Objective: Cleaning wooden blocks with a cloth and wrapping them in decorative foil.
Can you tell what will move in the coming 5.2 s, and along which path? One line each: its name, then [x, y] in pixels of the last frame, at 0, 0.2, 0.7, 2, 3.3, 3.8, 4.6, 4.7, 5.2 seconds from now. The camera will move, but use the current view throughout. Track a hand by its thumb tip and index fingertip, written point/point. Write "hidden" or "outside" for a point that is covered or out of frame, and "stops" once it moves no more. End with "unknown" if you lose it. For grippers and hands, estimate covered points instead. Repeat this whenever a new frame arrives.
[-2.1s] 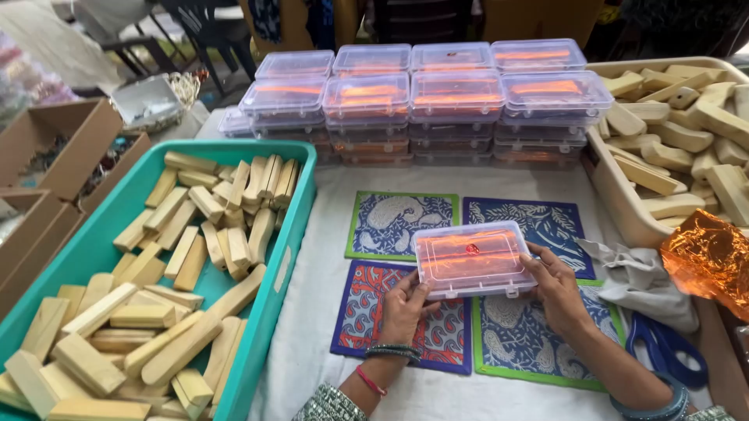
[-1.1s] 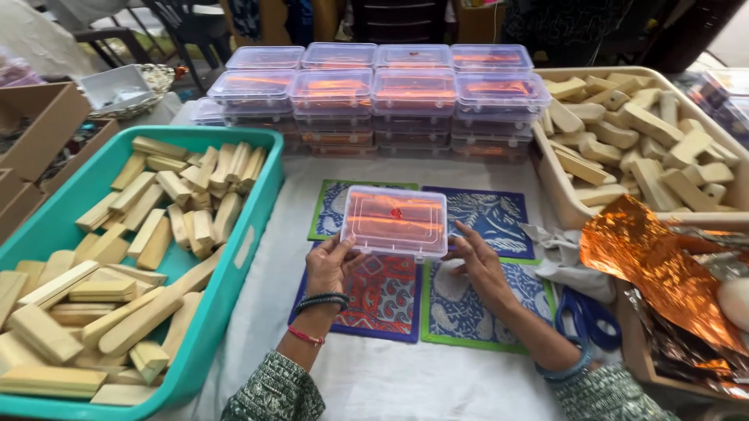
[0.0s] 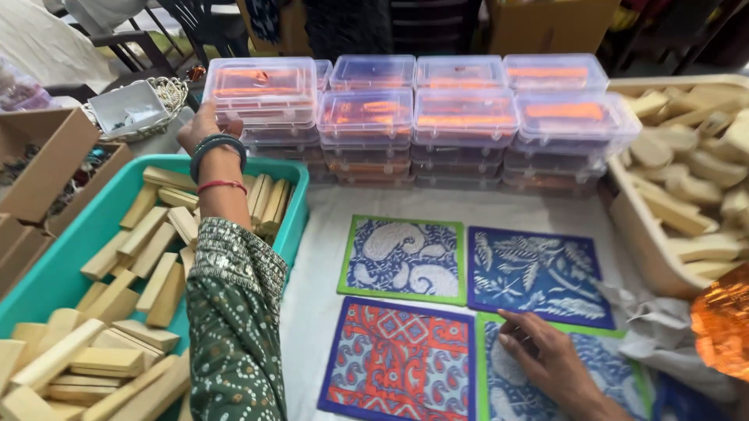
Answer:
clear plastic box with orange foil contents: [261, 89] [246, 72] [259, 63] [268, 59] [281, 57] stops
left hand: [210, 97]/[213, 107] [193, 91]/[201, 100] [210, 65]/[218, 77] [285, 77]/[266, 59] [479, 335]/[478, 313] [485, 353]/[482, 321] [471, 330]/[464, 311] [443, 290]/[438, 265] [149, 250]/[138, 249]
right hand: [505, 341]/[500, 313] [492, 346]/[491, 322] [492, 357]/[489, 340] [496, 368]/[488, 350] outside outside [497, 303]/[503, 273] stops

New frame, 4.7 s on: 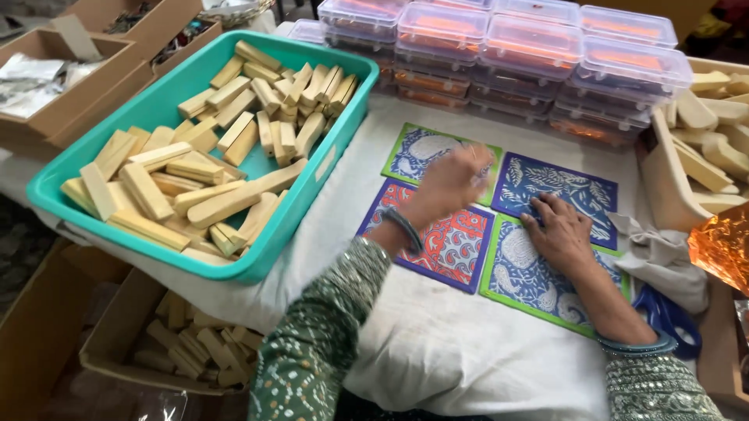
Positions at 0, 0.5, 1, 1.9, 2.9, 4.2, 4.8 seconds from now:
grooved pale wooden block: [239, 137] [240, 129] [241, 121] hidden [499, 176] [531, 227] [507, 205]
white wiping cloth: [659, 262] [659, 262] [659, 262] [659, 262] [635, 237] [550, 184] [510, 198]
left hand: [489, 181]/[490, 162] [246, 113]/[237, 111] [256, 139]/[237, 135] [283, 84]/[278, 68] [482, 157]/[478, 154] [521, 178]/[550, 194] [485, 176]/[500, 161]
right hand: [524, 219]/[534, 200] [526, 218]/[534, 203] [526, 222]/[534, 206] [529, 221]/[539, 205] [634, 229]/[624, 214] [554, 214]/[550, 186] [502, 244]/[513, 210]

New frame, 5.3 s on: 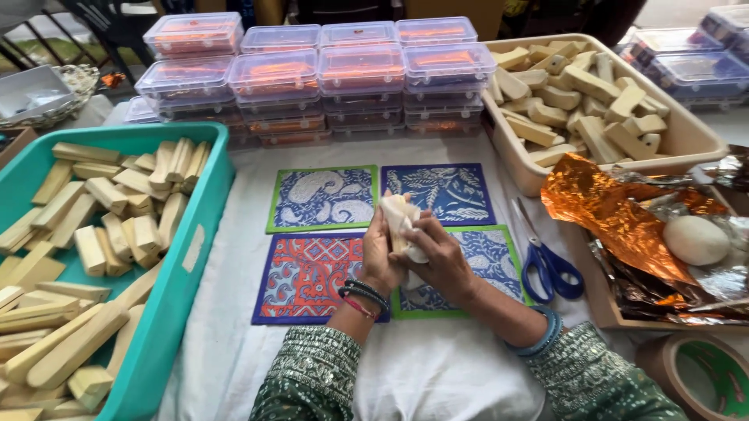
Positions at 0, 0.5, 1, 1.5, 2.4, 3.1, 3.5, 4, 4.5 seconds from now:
grooved pale wooden block: [399, 234] [412, 247] [399, 213] [410, 232] [417, 226] [409, 215] [403, 247] [414, 211] [418, 231]
white wiping cloth: [400, 222] [432, 201] [396, 231] [427, 196] [443, 199] [397, 234] [403, 216] [399, 231] [442, 190]
left hand: [374, 206]/[392, 188] [383, 202]/[417, 192] [358, 202]/[400, 193] [396, 205]/[423, 218] [417, 215]/[421, 207] [392, 205]/[411, 194] [393, 206]/[409, 202] [388, 203]/[411, 190] [406, 214]/[423, 203]
right hand: [393, 258]/[403, 231] [446, 205]/[440, 190] [404, 256]/[400, 241] [423, 219]/[424, 210] [441, 211]/[438, 201] [403, 260]/[399, 242] [413, 246]/[407, 221] [404, 253]/[399, 231] [441, 210]/[442, 198]

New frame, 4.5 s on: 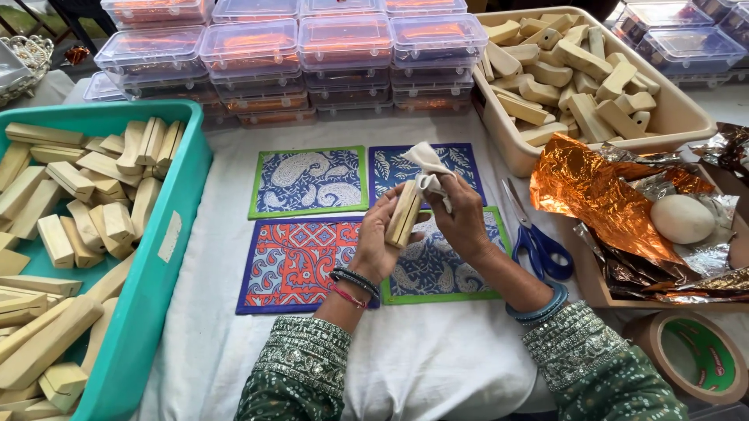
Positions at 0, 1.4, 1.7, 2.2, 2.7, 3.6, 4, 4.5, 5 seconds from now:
grooved pale wooden block: [404, 214] [375, 195] [390, 209] [419, 236] [401, 234] [392, 197] [370, 206] [435, 199] [422, 198]
white wiping cloth: [428, 171] [371, 224] [412, 193] [434, 180] [407, 199] [421, 196] [398, 217] [479, 154] [417, 195]
left hand: [391, 197]/[408, 185] [333, 190]/[379, 177] [379, 193]/[412, 187] [411, 199]/[424, 199] [389, 197]/[413, 206] [385, 193]/[402, 188] [358, 192]/[365, 179] [434, 217]/[428, 204] [423, 219]/[414, 184]
right hand: [428, 192]/[429, 179] [394, 250]/[382, 237] [411, 214]/[409, 184] [428, 192]/[424, 183] [412, 214]/[410, 209] [410, 219]/[407, 203] [383, 241]/[390, 226] [459, 172]/[460, 161] [411, 220]/[399, 200]

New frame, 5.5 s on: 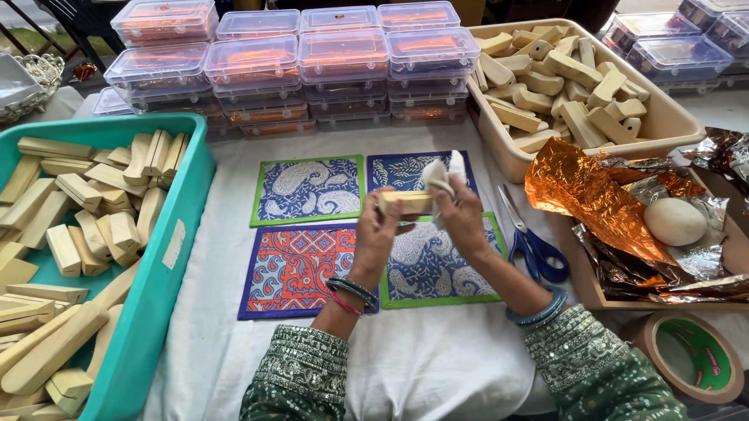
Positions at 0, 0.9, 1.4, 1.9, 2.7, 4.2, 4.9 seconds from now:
grooved pale wooden block: [405, 203] [402, 239] [387, 236] [381, 201] [417, 234] [374, 206] [380, 205]
white wiping cloth: [442, 178] [418, 191] [398, 203] [394, 203] [436, 189] [390, 216] [392, 217]
left hand: [396, 200]/[398, 190] [387, 203]/[411, 221] [360, 195]/[402, 199] [366, 205]/[382, 201] [433, 221]/[421, 223] [356, 196]/[385, 186] [364, 195]/[390, 197]
right hand: [437, 187]/[432, 187] [408, 213]/[413, 199] [397, 233]/[391, 210] [390, 229]/[390, 200] [432, 189]/[424, 188] [385, 248]/[377, 219] [392, 244]/[389, 221]

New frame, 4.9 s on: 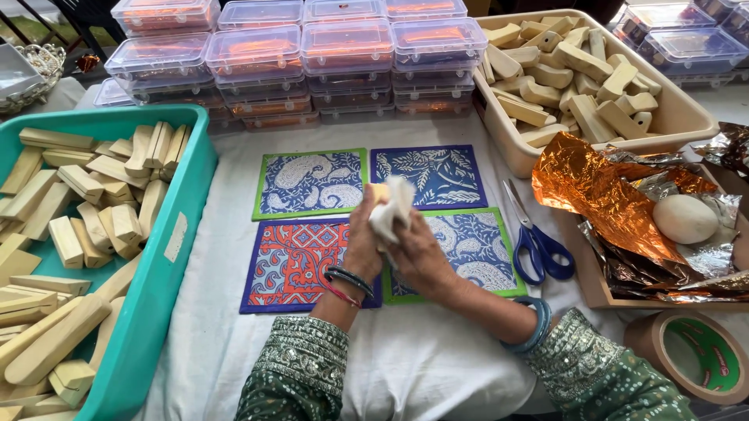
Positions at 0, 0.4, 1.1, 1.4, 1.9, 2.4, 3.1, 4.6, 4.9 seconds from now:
grooved pale wooden block: [380, 199] [390, 239] [402, 239] [378, 200] [368, 202] [380, 205] hidden [396, 238] [397, 236]
white wiping cloth: [392, 210] [397, 202] [426, 198] [402, 216] [396, 226] [389, 225] [386, 215] [409, 194] [414, 189]
left hand: [364, 188]/[391, 191] [373, 188]/[403, 197] [414, 206]/[412, 203] [369, 187]/[383, 195] [345, 190]/[360, 184] [369, 189]/[389, 189] [349, 187]/[393, 190] [388, 193]/[409, 207] [391, 194]/[408, 212]
right hand: [392, 237]/[389, 214] [394, 229]/[388, 203] [432, 190]/[416, 191] [400, 223]/[395, 224] [385, 238]/[391, 228] [388, 254]/[398, 241] [387, 241]/[384, 231] [408, 217]/[408, 204] [406, 213]/[405, 201]

